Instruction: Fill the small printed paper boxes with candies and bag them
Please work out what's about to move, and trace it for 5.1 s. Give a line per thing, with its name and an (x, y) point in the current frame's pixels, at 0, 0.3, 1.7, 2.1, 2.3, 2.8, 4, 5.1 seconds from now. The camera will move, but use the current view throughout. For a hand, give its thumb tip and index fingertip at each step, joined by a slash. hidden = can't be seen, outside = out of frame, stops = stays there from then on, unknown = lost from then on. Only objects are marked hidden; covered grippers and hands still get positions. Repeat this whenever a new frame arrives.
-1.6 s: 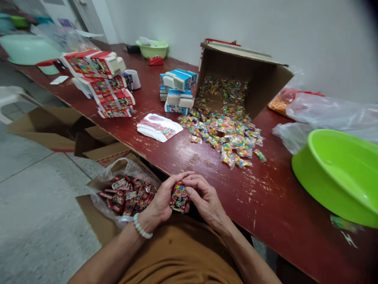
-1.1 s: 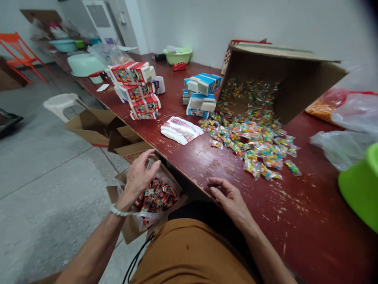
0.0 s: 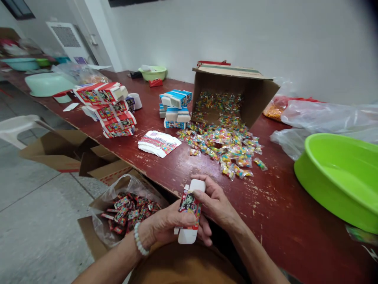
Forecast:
small red printed paper box: (190, 211) (189, 208) (186, 204) (187, 203) (188, 200) (188, 203) (172, 237) (184, 212)
left hand: (195, 218)/(205, 217) (197, 222)/(204, 214) (188, 187)/(191, 187) (186, 181)/(198, 196) (189, 181)/(198, 196) (190, 184)/(200, 190) (177, 240)/(180, 231) (188, 194)/(194, 191)
right hand: (196, 190)/(194, 178) (194, 197)/(192, 173) (195, 187)/(192, 188) (191, 184)/(191, 186) (191, 182)/(192, 185) (195, 186)/(192, 188) (238, 171)/(240, 171) (191, 198)/(191, 185)

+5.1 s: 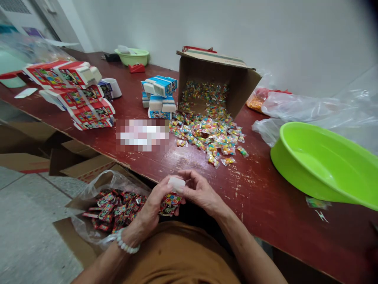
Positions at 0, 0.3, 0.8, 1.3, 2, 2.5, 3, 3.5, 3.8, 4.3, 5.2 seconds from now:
small red printed paper box: (171, 200) (167, 202) (166, 197) (138, 192) hidden hidden hidden hidden hidden hidden hidden
small red printed paper box: hidden hidden hidden hidden (152, 133) (176, 190) (173, 194) (178, 187) (175, 193) (172, 197) (174, 202)
left hand: (174, 183)/(181, 180) (171, 176)/(181, 175) (166, 173)/(180, 177) (139, 185)/(144, 176) (153, 139)/(144, 135) (175, 195)/(181, 190) (182, 206)/(185, 203) (181, 188)/(173, 174) (176, 186)/(172, 177) (174, 180)/(175, 175) unknown
right hand: (178, 186)/(178, 175) (178, 188)/(172, 190) (170, 182)/(170, 187) (178, 182)/(174, 177) (192, 170)/(189, 169) (183, 171)/(182, 168) (178, 187)/(178, 165) (182, 177)/(183, 167) (181, 178)/(180, 177) (179, 178)/(178, 179) (180, 182)/(177, 182)

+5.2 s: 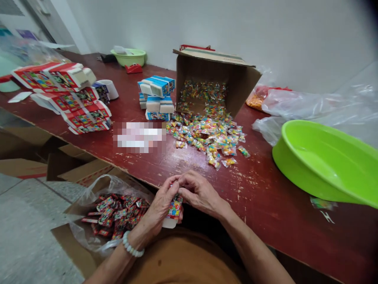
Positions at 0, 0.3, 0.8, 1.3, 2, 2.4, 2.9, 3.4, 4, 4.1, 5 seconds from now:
small red printed paper box: (174, 208) (174, 218) (153, 215) (169, 204) (163, 212) (162, 211) (134, 210) hidden hidden hidden hidden
wrapped colorful candy: (228, 162) (227, 162) (212, 168) hidden hidden hidden hidden hidden hidden hidden hidden
right hand: (180, 186)/(178, 187) (220, 163)/(222, 155) (215, 165)/(213, 160) (176, 189)/(174, 194) (173, 197)/(166, 198) (167, 195)/(167, 198) (177, 191)/(176, 182) (182, 187)/(181, 186) (184, 184)/(181, 184) (184, 184)/(180, 185) (184, 169)/(185, 165)

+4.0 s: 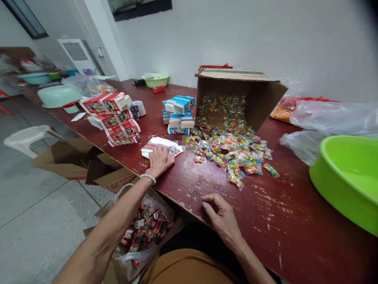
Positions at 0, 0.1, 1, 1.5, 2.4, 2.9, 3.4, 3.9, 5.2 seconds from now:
small red printed paper box: hidden hidden (183, 160) (190, 165) (198, 174) (203, 210) (203, 207) (205, 207) (204, 215)
left hand: (174, 157)/(168, 151) (173, 157)/(168, 151) (183, 167)/(179, 156) (189, 171)/(185, 160) (199, 185)/(198, 175) (217, 219)/(219, 217) (222, 211)/(216, 202) (209, 202)/(202, 185) (202, 191)/(214, 200)
right hand: (205, 203)/(201, 202) (205, 203)/(201, 202) (206, 187)/(206, 181) (207, 182)/(207, 176) (207, 174)/(208, 171) (212, 188)/(206, 183) (214, 194)/(206, 196) (212, 194)/(212, 188) (211, 196)/(207, 198)

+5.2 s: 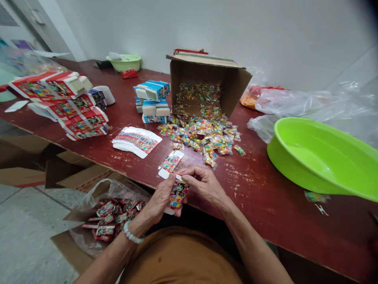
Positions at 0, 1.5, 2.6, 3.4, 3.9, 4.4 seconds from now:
small red printed paper box: (178, 195) (186, 201) (176, 197) (173, 198) (157, 208) hidden
left hand: (176, 174)/(189, 182) (192, 208)/(195, 190) (174, 170)/(190, 178) (175, 172)/(186, 186) (162, 187)/(167, 183) (120, 182)/(120, 176)
right hand: (183, 177)/(180, 179) (190, 174)/(187, 174) (182, 184)/(179, 185) (180, 181)/(177, 183) (162, 202)/(155, 196) (180, 179)/(177, 173)

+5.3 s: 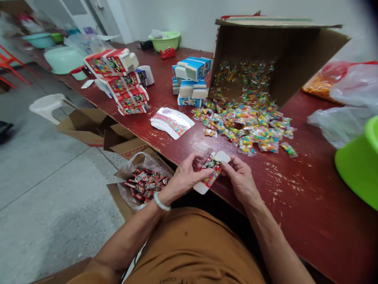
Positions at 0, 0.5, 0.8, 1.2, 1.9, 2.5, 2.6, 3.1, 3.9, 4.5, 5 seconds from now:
small red printed paper box: (211, 170) (203, 183) (203, 173) (202, 173) (213, 184) (211, 164) (210, 166) (210, 165) (200, 176) (201, 172) (203, 152)
left hand: (216, 173)/(208, 161) (211, 191)/(215, 188) (212, 187)/(216, 186) (212, 186)/(212, 185) (214, 199)/(225, 190) (219, 173)/(220, 170) (215, 170)/(216, 166) (210, 165)/(205, 147) (203, 154)/(212, 159) (202, 149)/(212, 157) (207, 146)/(201, 140)
right hand: (220, 162)/(218, 159) (211, 169)/(207, 153) (211, 172)/(216, 153) (210, 177)/(206, 168) (211, 209)/(197, 160) (215, 162)/(214, 171) (216, 161)/(212, 166) (212, 161)/(216, 150) (209, 160)/(205, 162) (209, 157)/(205, 160) (236, 144)/(239, 138)

